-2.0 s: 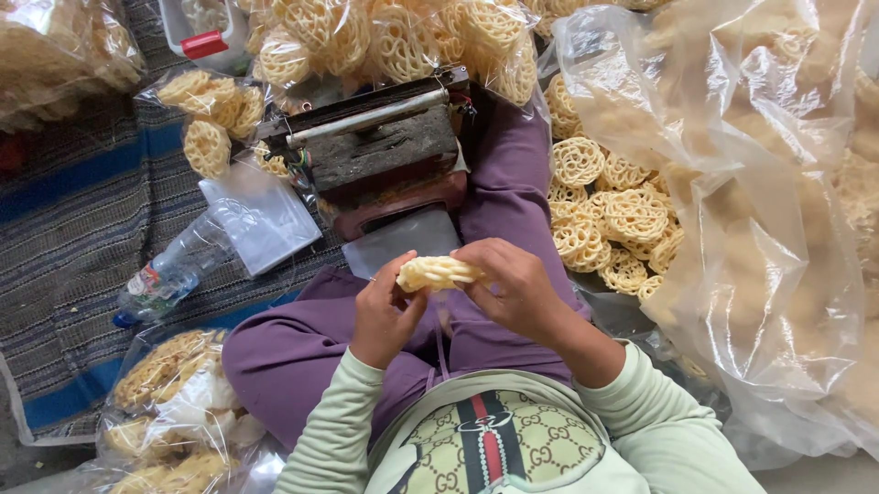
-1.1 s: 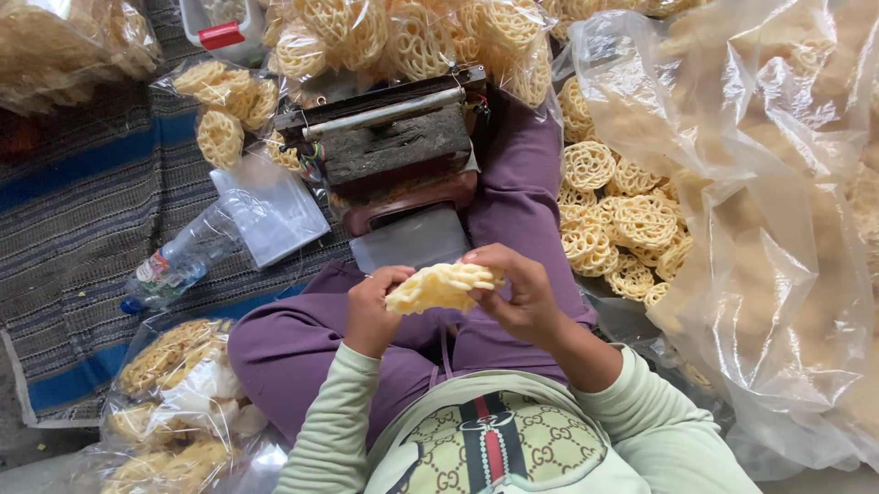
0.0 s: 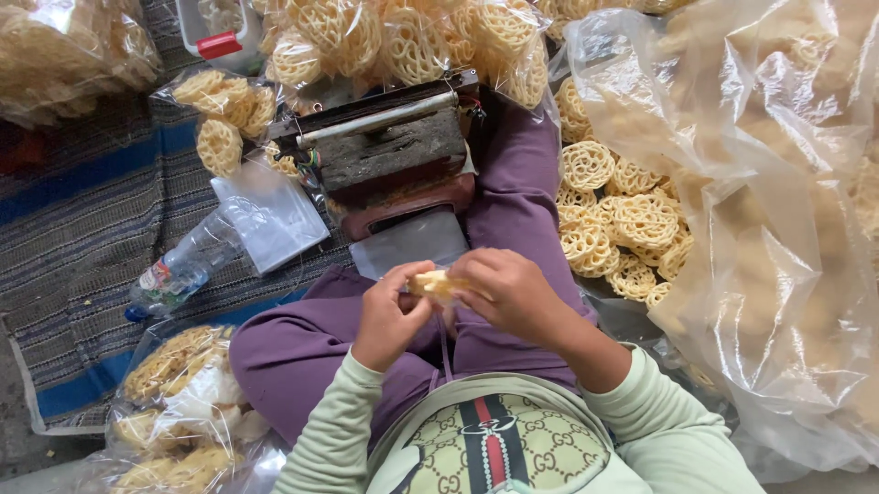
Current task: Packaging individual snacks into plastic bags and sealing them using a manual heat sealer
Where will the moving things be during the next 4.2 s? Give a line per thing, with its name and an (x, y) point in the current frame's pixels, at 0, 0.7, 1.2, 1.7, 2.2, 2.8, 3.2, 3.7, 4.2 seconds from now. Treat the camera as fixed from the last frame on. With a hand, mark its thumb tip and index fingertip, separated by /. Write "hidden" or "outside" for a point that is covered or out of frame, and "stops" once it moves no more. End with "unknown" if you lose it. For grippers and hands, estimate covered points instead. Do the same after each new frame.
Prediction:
round pale lattice cracker: (434, 284) (466, 329) (485, 323) (476, 367) (443, 325) (449, 288) (484, 282) (484, 337) (489, 352)
small clear plastic bag: (439, 307) (464, 326) (486, 319) (482, 343) (442, 296) (446, 262) (494, 259) (497, 315) (501, 335)
round pale lattice cracker: (582, 247) (582, 247) (582, 247) (582, 247) (582, 247) (590, 223) (594, 161) (589, 197) (604, 212)
round pale lattice cracker: (644, 222) (644, 222) (644, 222) (644, 222) (627, 206) (660, 224) stops
left hand: (433, 306)/(436, 269) (444, 330)/(451, 294) (461, 283)/(469, 253) (459, 355)/(478, 313) (430, 332)/(424, 287) (429, 278)/(419, 243) (482, 282)/(463, 222) (484, 336)/(484, 274) (481, 339)/(497, 303)
right hand: (446, 297)/(449, 281) (462, 300)/(469, 296) (496, 292)/(499, 278) (547, 261)/(544, 260) (632, 211)/(643, 192) (598, 241)/(599, 228) (624, 177)/(632, 146) (612, 205)/(616, 166) (700, 274)/(708, 270)

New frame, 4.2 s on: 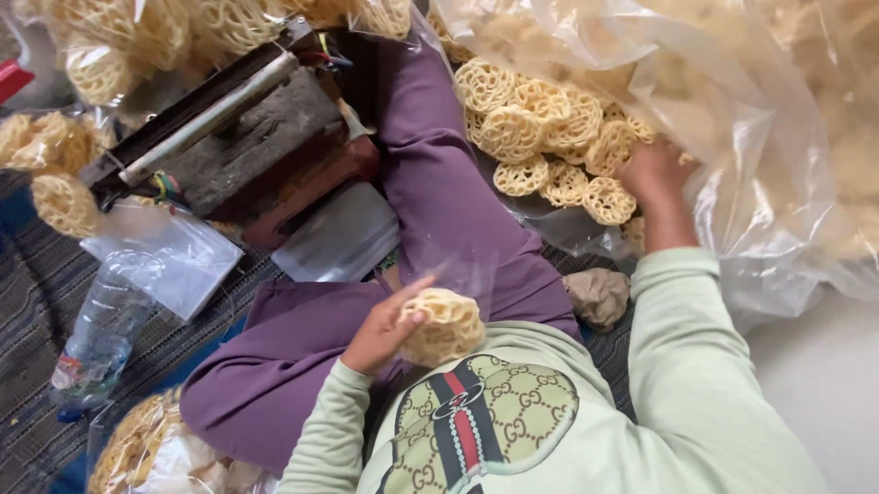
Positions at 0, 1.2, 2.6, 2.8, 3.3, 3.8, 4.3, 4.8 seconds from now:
round pale lattice cracker: (441, 327) (459, 332) (417, 279) (415, 273) (453, 300) (462, 333) (458, 345) (434, 344)
small clear plastic bag: (448, 305) (461, 319) (426, 263) (424, 256) (456, 290) (461, 311) (456, 330) (429, 326)
round pale lattice cracker: hidden (473, 264) (447, 167) (474, 152) (482, 245) (465, 281) (456, 320) (424, 310)
left hand: (429, 317)/(434, 274) (453, 332)/(448, 283) (418, 291)/(391, 234) (418, 294)/(393, 235) (458, 304)/(439, 245) (448, 303)/(442, 278) (424, 284)/(441, 270) (412, 289)/(417, 262)
right hand: (628, 164)/(635, 156) (472, 235)/(453, 227) (466, 123)/(458, 102) (487, 115)/(478, 97) (479, 214)/(473, 203) (464, 265)/(447, 251) (447, 291)/(448, 291) (427, 276)/(424, 277)

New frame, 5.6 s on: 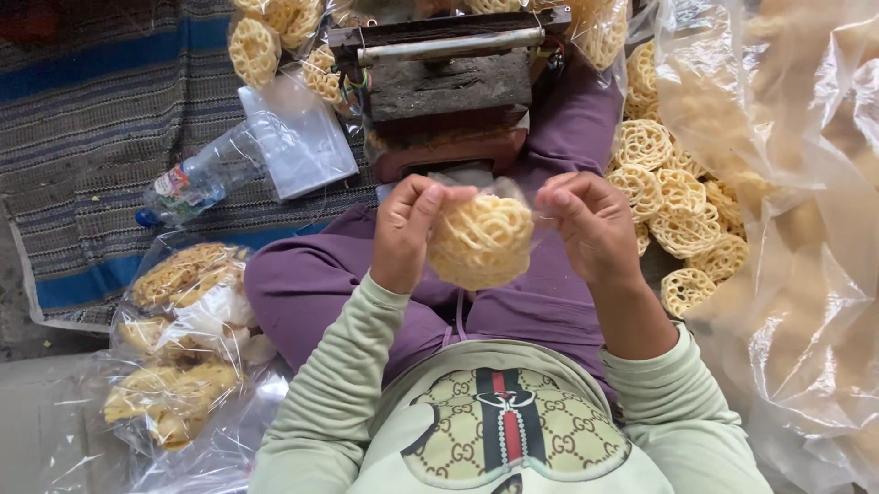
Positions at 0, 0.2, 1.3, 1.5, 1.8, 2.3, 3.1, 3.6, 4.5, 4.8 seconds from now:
round pale lattice cracker: (479, 257) (477, 260) (466, 165) (465, 164) (461, 164) (496, 240) (508, 292) (516, 275) hidden hidden
small clear plastic bag: (481, 236) (478, 238) (463, 126) (465, 125) (461, 126) (499, 229) (490, 276) (481, 253) hidden hidden
round pale lattice cracker: (482, 226) (479, 230) (463, 107) (464, 105) (461, 106) (498, 219) (486, 274) (466, 252) hidden hidden
left hand: (436, 183)/(453, 195) (435, 185)/(438, 201) (407, 74)/(410, 79) (405, 71)/(407, 75) (406, 69)/(405, 73) (463, 186)/(465, 189) (454, 287)/(456, 231) (355, 234)/(385, 180) (403, 204)/(398, 186) (413, 210)/(398, 191)
right hand: (558, 195)/(557, 198) (560, 192)/(565, 203) (511, 56)/(512, 62) (512, 55)/(511, 58) (510, 55)/(507, 62) (507, 182)/(502, 181) (531, 325)/(543, 280) (513, 236)/(493, 219) (667, 221)/(696, 211) (685, 225)/(714, 224)

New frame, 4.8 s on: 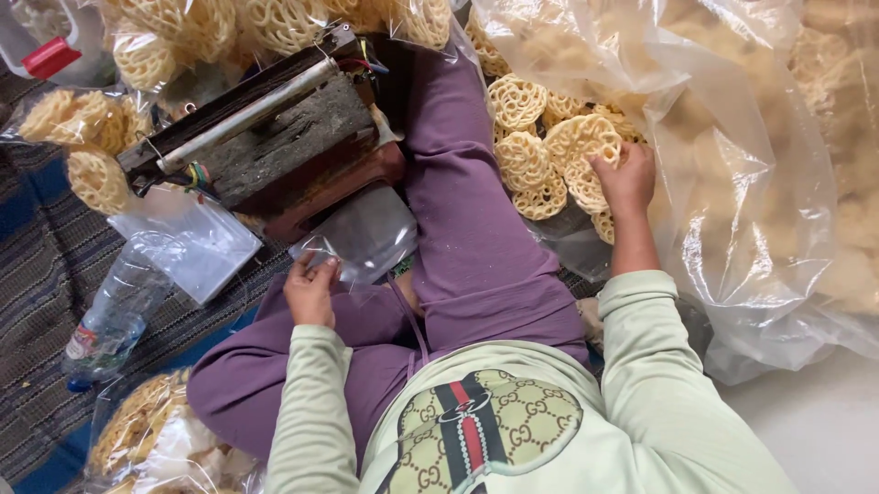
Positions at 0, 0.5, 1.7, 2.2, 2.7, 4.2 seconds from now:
round pale lattice cracker: (521, 161) (521, 161) (521, 161) (521, 161) (521, 161) (508, 72)
round pale lattice cracker: hidden (598, 195) (385, 273) (400, 273) (428, 347) (387, 256)
small clear plastic bag: (354, 247) (344, 263) (393, 301) (405, 318) (428, 344) (379, 244)
round pale lattice cracker: (592, 180) (581, 147) stops
left hand: (333, 262)/(312, 249) (315, 291)/(326, 286) (385, 287)/(361, 247) (383, 284)/(385, 270) (402, 288)/(424, 269) (391, 298)/(357, 245)
right hand: (592, 161)/(618, 149) (592, 180)/(619, 146) (430, 275)/(423, 265) (428, 273)/(403, 230) (422, 317)/(429, 312) (541, 104)/(526, 81)

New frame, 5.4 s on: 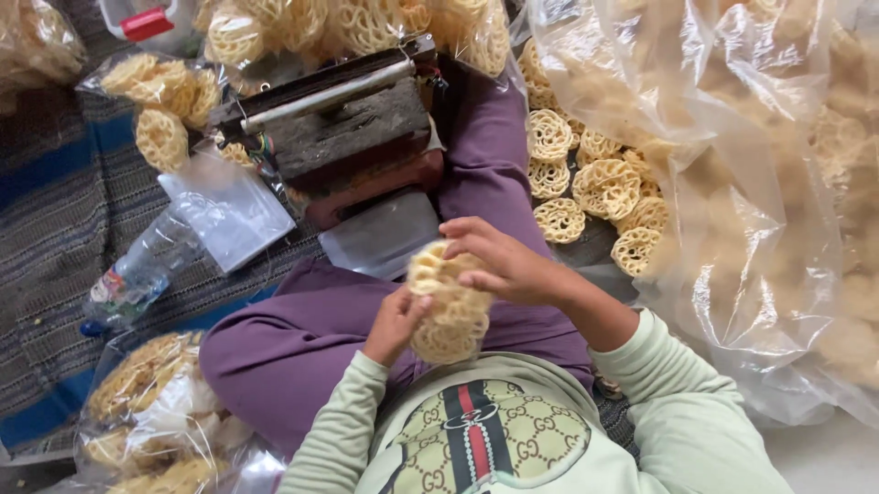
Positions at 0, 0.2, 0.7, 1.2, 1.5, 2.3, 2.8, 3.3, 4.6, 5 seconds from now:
round pale lattice cracker: (445, 272) (429, 260) (453, 317) (462, 350) (449, 330) (418, 276) (417, 255) (386, 172) (391, 220) (416, 291)
round pale lattice cracker: (448, 331) (436, 323) (456, 362) (463, 385) (453, 357) (428, 293) (428, 270) (402, 187) hidden hidden
small clear plastic bag: (446, 318) (435, 310) (451, 330) (459, 348) (446, 324) (423, 266) (426, 255) (395, 174) (391, 228) (414, 294)
left hand: (435, 297)/(435, 286) (407, 277)/(425, 268) (421, 294)/(437, 269) (427, 317)/(446, 298) (400, 288)/(423, 260) (365, 239)/(367, 238) (371, 245)/(370, 233) (335, 171)/(339, 174) (358, 197)/(358, 197) (385, 261)/(386, 263)
right hand: (459, 283)/(448, 263) (452, 285)/(459, 271) (456, 291)/(463, 289) (464, 317)/(460, 313) (456, 293)/(450, 284) (479, 225)/(470, 228) (488, 233)/(484, 223) (435, 132)/(432, 129) (380, 187)/(374, 169) (412, 255)/(409, 246)

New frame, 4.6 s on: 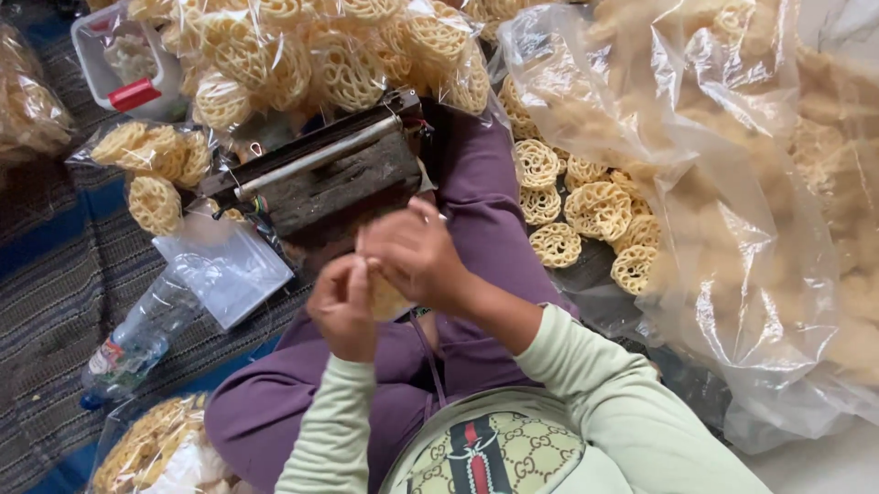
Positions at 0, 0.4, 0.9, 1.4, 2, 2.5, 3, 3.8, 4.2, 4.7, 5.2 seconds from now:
round pale lattice cracker: (387, 290) (417, 358) (408, 365) (415, 380) hidden hidden hidden hidden hidden hidden hidden
small clear plastic bag: (387, 291) (417, 359) (406, 362) (408, 386) hidden hidden hidden hidden hidden hidden hidden
round pale lattice cracker: (599, 210) (599, 210) (599, 210) (599, 210) (599, 210) (599, 210) (599, 210) (599, 210) (608, 171) (570, 214) (471, 283)
small clear plastic bag: hidden hidden hidden hidden hidden (391, 273) (392, 273) (358, 320) (342, 347) (394, 372) (429, 330)
crumpled beige rag: hidden (653, 395) (653, 395) (653, 395) (640, 385) (634, 382) (620, 385) (633, 385) (633, 385) (633, 385) hidden
left hand: (353, 262)/(352, 262) (384, 327)/(386, 328) (316, 373)/(319, 367) (402, 375)/(387, 350) (288, 392)/(251, 384) (370, 301)/(355, 288) (384, 304)/(355, 277) (327, 323)/(287, 310) (300, 325)/(302, 321) (370, 348)/(369, 339) (425, 323)/(428, 300)
right hand: (373, 254)/(366, 237) (411, 321)/(407, 312) (469, 348)/(439, 307) (430, 393)/(434, 365) (501, 229)/(474, 206) (605, 379)/(617, 352) (591, 342)/(600, 358) (587, 240)/(613, 201) (603, 191)/(617, 175) (625, 184)/(614, 170) (514, 268)/(509, 238)

